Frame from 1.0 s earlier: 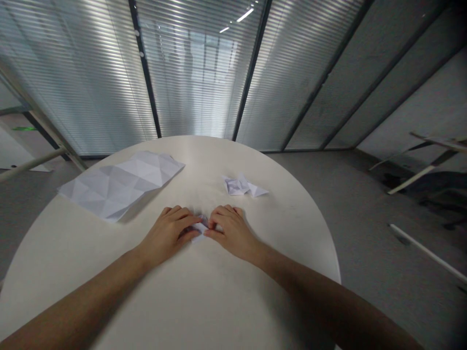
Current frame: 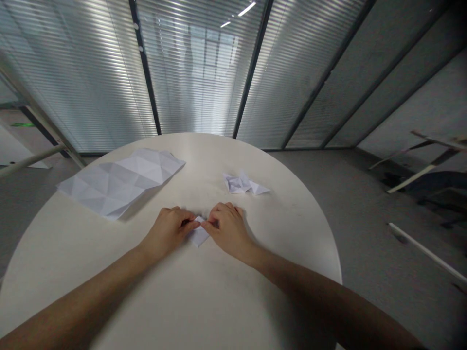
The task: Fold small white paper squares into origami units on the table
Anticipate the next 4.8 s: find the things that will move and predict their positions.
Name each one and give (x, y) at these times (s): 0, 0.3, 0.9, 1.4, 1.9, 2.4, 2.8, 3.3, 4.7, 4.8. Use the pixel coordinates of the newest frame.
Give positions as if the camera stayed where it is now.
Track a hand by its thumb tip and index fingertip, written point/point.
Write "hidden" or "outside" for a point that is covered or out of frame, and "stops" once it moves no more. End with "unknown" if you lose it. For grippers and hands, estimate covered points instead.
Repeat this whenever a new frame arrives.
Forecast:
white paper origami boat: (198, 233) (199, 233) (199, 232) (201, 234) (202, 223) (202, 219) (203, 219) (200, 223) (199, 235) (199, 234)
left hand: (199, 221)/(192, 230) (199, 221)/(192, 222) (193, 222)/(197, 204) (194, 227)/(199, 219) (194, 220)/(195, 217) (197, 230)/(203, 230) (197, 222)/(199, 221) (196, 225)/(198, 213) (199, 227)/(196, 229) (199, 228)/(196, 228)
right hand: (203, 222)/(209, 227) (203, 219)/(210, 225) (208, 223)/(215, 218) (210, 225)/(209, 220) (206, 221)/(206, 222) (211, 226)/(207, 227) (210, 219)/(210, 220) (208, 224)/(204, 211) (204, 229)/(204, 230) (204, 228)/(206, 228)

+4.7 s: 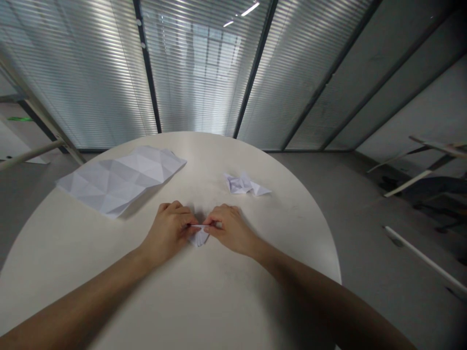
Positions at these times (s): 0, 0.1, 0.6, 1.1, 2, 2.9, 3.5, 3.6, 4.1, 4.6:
white paper origami boat: (199, 234) (199, 233) (198, 235) (202, 237) (201, 226) (203, 224) (203, 225) (203, 225) stops
left hand: (200, 226)/(196, 228) (200, 227)/(197, 228) (190, 228)/(192, 233) (191, 244)/(192, 245) (194, 227)/(195, 228) (198, 227)/(200, 224) (201, 228)/(208, 227) (199, 227)/(205, 227) (200, 222)/(198, 225) (197, 219)/(198, 219)
right hand: (204, 228)/(205, 229) (205, 227)/(206, 228) (209, 225)/(209, 231) (211, 239)/(209, 238) (202, 230)/(201, 225) (204, 228)/(211, 229) (203, 230)/(215, 232) (201, 230)/(213, 230) (200, 233)/(210, 232) (203, 231)/(209, 230)

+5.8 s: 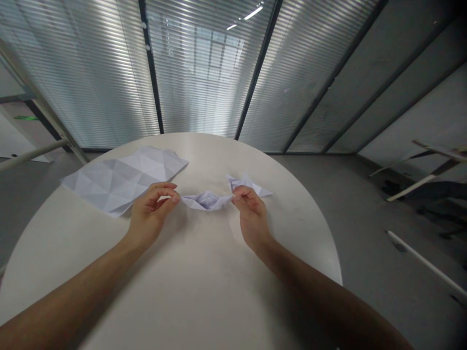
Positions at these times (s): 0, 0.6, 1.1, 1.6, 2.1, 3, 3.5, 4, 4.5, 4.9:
white paper origami boat: (207, 201) (204, 201) (204, 205) (232, 185) (243, 186) (237, 190) stops
left hand: (179, 199)/(178, 197) (175, 195)/(172, 197) (177, 199)/(176, 198) (180, 199)/(178, 197) (179, 200)/(177, 199) (178, 200)/(178, 199) (178, 199)/(179, 199) (151, 195)/(139, 178) (144, 198)/(132, 192) (129, 216)/(127, 184)

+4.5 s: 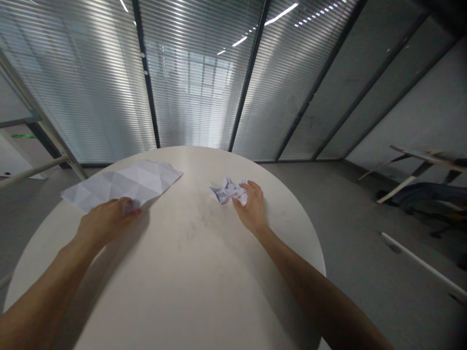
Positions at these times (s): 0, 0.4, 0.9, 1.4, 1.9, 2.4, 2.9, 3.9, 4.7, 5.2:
white paper origami boat: (225, 194) (225, 194) (225, 194) (225, 194) (225, 194) (225, 194) (225, 194) (217, 186) (233, 183) (231, 184)
white paper origami boat: (237, 190) (237, 190) (237, 190) (237, 190) (237, 190) (237, 190) (237, 190) (243, 189) (247, 189) (246, 191)
creased white paper sheet: (121, 185) (122, 184) (123, 183) (128, 194) (158, 220) (179, 265) (183, 268) (193, 262) stops
stack of creased white paper: hidden hidden hidden hidden (92, 209) (109, 200) (118, 195) (116, 201) stops
left hand: (142, 209)/(130, 203) (128, 226)/(125, 196) (114, 208)/(113, 204) (85, 184)/(84, 180) (185, 259)/(198, 258) unknown
right hand: (237, 199)/(240, 186) (236, 199)/(240, 186) (237, 199)/(239, 186) (236, 199)/(239, 186) (209, 225)/(201, 208) (217, 243)/(209, 258) (225, 261)/(213, 276) (212, 200)/(210, 193) (210, 205)/(213, 189) (203, 266)/(205, 218)

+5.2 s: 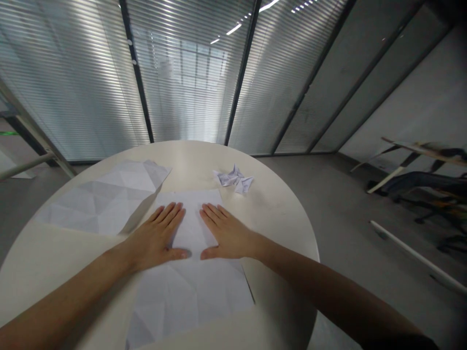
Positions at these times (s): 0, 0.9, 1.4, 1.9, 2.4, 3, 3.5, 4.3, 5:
creased white paper sheet: (191, 259) (191, 255) (192, 250) (195, 228) (191, 215) (186, 209) (190, 209) (195, 219) (188, 218)
left hand: (184, 254)/(187, 211) outside/(194, 277) (162, 319)/(200, 285) (162, 245)/(169, 240) (165, 224)/(159, 198) (167, 232)/(178, 228) (190, 229)/(189, 203) (193, 250)/(191, 237) (163, 235)/(184, 230)
right hand: (200, 260)/(201, 212) (244, 317)/(220, 245) (249, 317)/(221, 244) (234, 249)/(219, 229) (222, 217)/(225, 193) (199, 230)/(191, 227) (195, 231)/(197, 202) (213, 258)/(214, 243) (218, 262)/(200, 221)

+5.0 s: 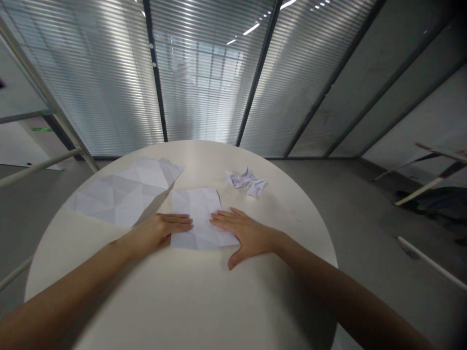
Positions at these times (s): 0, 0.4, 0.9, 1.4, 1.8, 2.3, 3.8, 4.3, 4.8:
creased white paper sheet: (200, 218) (198, 202) (198, 205) (196, 208) (199, 207) (201, 201) (196, 205) stops
left hand: (175, 232)/(196, 229) (182, 210)/(178, 198) (185, 215)/(193, 206) (185, 222)/(186, 204) (181, 221)/(183, 202) (187, 214)/(171, 182) (194, 232)/(195, 233) (195, 228)/(190, 232) (194, 224)/(195, 218)
right hand: (228, 265)/(211, 221) (217, 205)/(217, 197) (207, 206)/(205, 190) (208, 214)/(204, 197) (220, 215)/(217, 198) (218, 214)/(223, 184) (218, 232)/(211, 227) (215, 223)/(221, 227) (213, 216)/(218, 204)

